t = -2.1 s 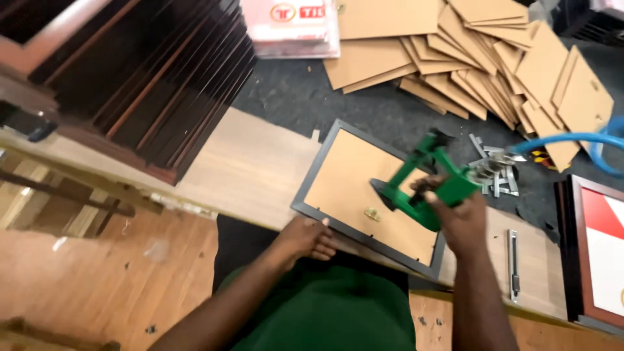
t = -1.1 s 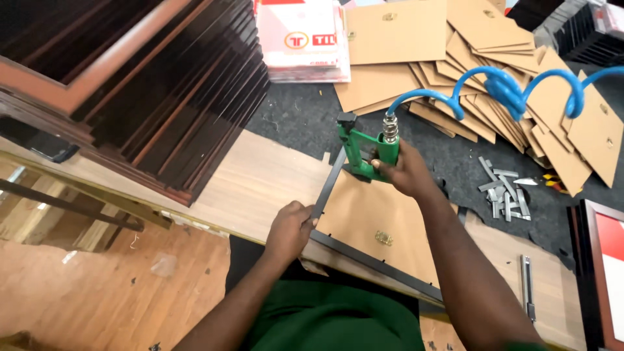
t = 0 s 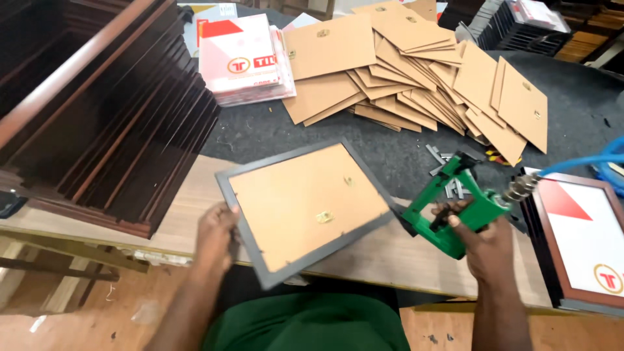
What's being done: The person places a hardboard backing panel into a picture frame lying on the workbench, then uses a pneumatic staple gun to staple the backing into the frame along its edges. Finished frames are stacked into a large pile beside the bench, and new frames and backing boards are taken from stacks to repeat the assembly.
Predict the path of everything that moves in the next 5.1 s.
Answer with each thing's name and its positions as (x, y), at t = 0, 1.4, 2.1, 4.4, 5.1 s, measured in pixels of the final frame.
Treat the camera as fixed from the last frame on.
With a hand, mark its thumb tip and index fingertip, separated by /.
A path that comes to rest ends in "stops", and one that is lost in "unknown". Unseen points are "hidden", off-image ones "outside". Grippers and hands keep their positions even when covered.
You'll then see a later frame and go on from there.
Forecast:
green pneumatic staple gun: (453, 210) (364, 181) (364, 143) hidden (457, 227)
picture frame with fitted backing: (307, 208) (372, 216) (371, 217) (455, 244) outside
left hand: (240, 208)/(244, 206) (321, 253)/(321, 237) (317, 255)/(320, 239) (357, 192)/(372, 173) unknown
right hand: (451, 220)/(461, 204) (369, 193)/(367, 182) (368, 150)/(369, 139) (582, 289)/(569, 274) outside

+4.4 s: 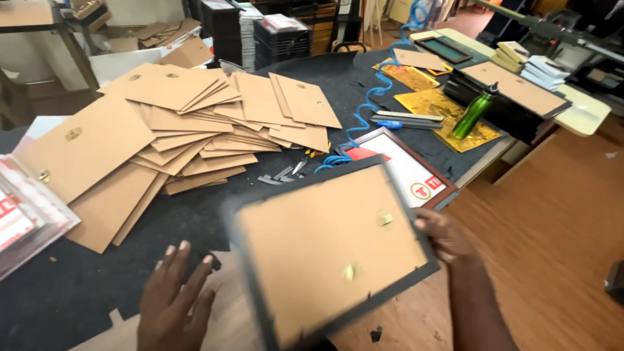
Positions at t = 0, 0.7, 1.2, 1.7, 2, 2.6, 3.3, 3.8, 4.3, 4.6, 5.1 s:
picture frame with fitted backing: (331, 249) (421, 146) (397, 157) (373, 178) stops
dark picture frame: outside outside outside outside outside hidden (173, 305) (197, 320) (191, 299) (193, 303) (187, 316)
clear sheet with red and white printed film: (10, 214) (10, 214) (10, 214) (10, 214) (10, 214) (10, 214) (10, 214) (10, 214) outside outside (23, 150)
right hand: (417, 223)/(406, 216) (452, 179)/(450, 178) (431, 190)/(431, 193) (401, 188)/(400, 188) (302, 256)/(300, 249) (279, 282)/(274, 275) (271, 272)/(253, 261) (270, 286)/(269, 278) (266, 276)/(267, 272) (268, 279)/(269, 275) (274, 276)/(274, 273)

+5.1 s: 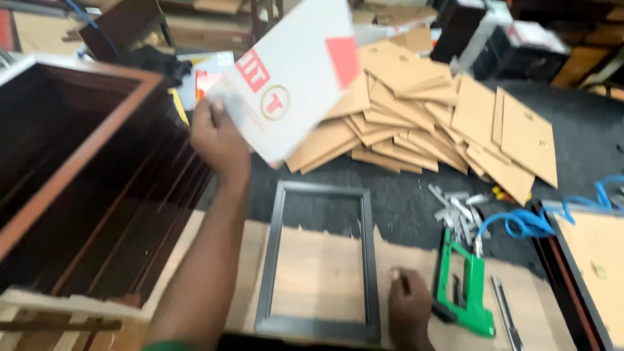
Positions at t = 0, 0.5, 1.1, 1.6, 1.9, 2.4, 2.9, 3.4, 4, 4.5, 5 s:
dark picture frame: (320, 261) (320, 261) (318, 262) (310, 272) (310, 272) (280, 259) (310, 254) (317, 257) (321, 253) (320, 250) (316, 249)
clear sheet with red and white printed film: (288, 80) (342, 257) (318, 258) (310, 249) (293, 245) (278, 253) (305, 254) (314, 255) (317, 253) (316, 252) (312, 248)
left hand: (226, 110)/(228, 108) (278, 312)/(272, 310) (261, 293)/(263, 271) (288, 280)/(285, 256) (336, 283)/(313, 233) (243, 259)/(233, 237) (262, 282)/(255, 251) (279, 287)/(265, 252) (273, 278)/(264, 253) (270, 275)/(265, 254) (267, 273)/(262, 252)
right hand: (391, 279)/(391, 275) (384, 266)/(387, 244) (364, 265)/(370, 244) (354, 250)/(347, 226) (325, 252)/(320, 227) (316, 265)/(321, 238) (349, 265)/(362, 239) (358, 276)/(367, 252) (355, 202)/(358, 187) (361, 204)/(364, 195) (377, 272)/(373, 265)

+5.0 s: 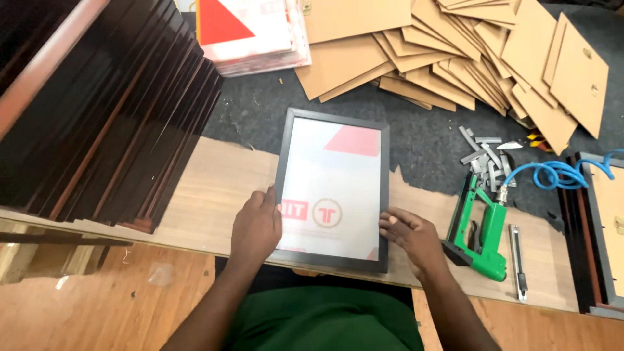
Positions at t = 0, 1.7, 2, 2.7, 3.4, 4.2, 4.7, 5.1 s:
green pneumatic staple gun: (478, 232) (478, 232) (478, 232) (478, 232) (478, 232) (488, 244) (464, 248) (338, 243)
dark picture frame: (331, 190) (329, 184) (328, 189) (326, 201) (337, 204) (343, 204) (360, 211) (368, 215)
clear sheet with red and white printed film: (331, 189) (331, 177) (331, 177) (331, 177) hidden hidden hidden hidden
hardboard backing panel with brass hangers: (356, 16) outside outside outside (340, 203) (342, 202) (361, 208) (369, 211)
right hand: (393, 220)/(388, 211) (367, 32)/(364, 38) (358, 29)/(353, 36) (459, 18)/(460, 21) (382, 174)/(386, 166) (482, 241)/(501, 241) (457, 243)/(464, 221) (356, 239)/(356, 217)

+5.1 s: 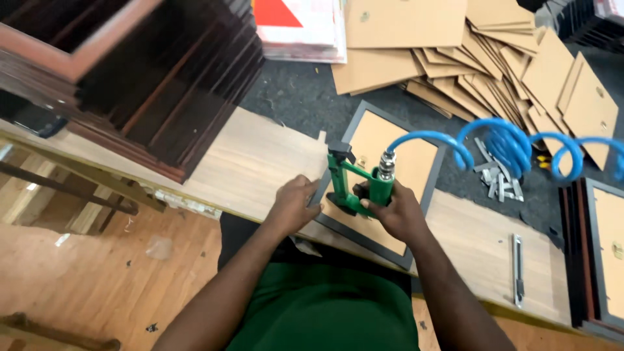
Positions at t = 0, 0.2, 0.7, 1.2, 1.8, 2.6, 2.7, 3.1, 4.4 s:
green pneumatic staple gun: (359, 182) (355, 180) (374, 137) (391, 102) (498, 250) (421, 196) (401, 181) (354, 167) (455, 191)
dark picture frame: (378, 185) (378, 183) (376, 186) (376, 185) (378, 191) (390, 201) (393, 197) (393, 195) (387, 183)
hardboard backing panel with brass hangers: (378, 185) (378, 183) (376, 186) (376, 184) (378, 191) (390, 201) (393, 196) (393, 195) (387, 183)
left hand: (321, 208)/(323, 181) (320, 209)/(320, 184) (321, 209)/(323, 182) (320, 207)/(325, 181) (347, 128)/(346, 119) (319, 170)/(317, 168) (320, 178)/(317, 174) (313, 184)/(319, 174) (355, 210)/(358, 186)
right hand: (364, 206)/(366, 187) (360, 201)/(364, 186) (379, 156)/(382, 139) (392, 122)/(399, 107) (492, 262)/(504, 248) (417, 212)/(425, 196) (400, 200)/(406, 183) (358, 187)/(364, 166) (451, 204)/(464, 189)

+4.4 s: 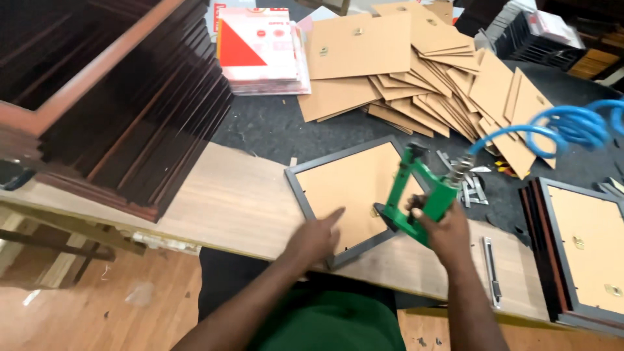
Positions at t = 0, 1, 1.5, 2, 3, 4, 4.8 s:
green pneumatic staple gun: (417, 200) (343, 202) (354, 158) (362, 123) (413, 192) (330, 166) (354, 130)
dark picture frame: (356, 200) (364, 201) (361, 200) (360, 198) (380, 210) (366, 203) (360, 211)
hardboard backing panel with brass hangers: (356, 200) (364, 201) (361, 200) (360, 198) (380, 210) (366, 203) (360, 211)
left hand: (328, 229)/(329, 205) (308, 224)/(308, 215) (310, 225)/(306, 211) (308, 223)/(304, 209) (323, 220)/(341, 208) (325, 237)/(334, 230) (323, 239)/(331, 231)
right hand: (415, 213)/(425, 197) (349, 220)/(353, 197) (358, 174)/(362, 158) (365, 138)/(369, 122) (411, 206)/(419, 190) (334, 185)/(339, 167) (354, 149)/(365, 128)

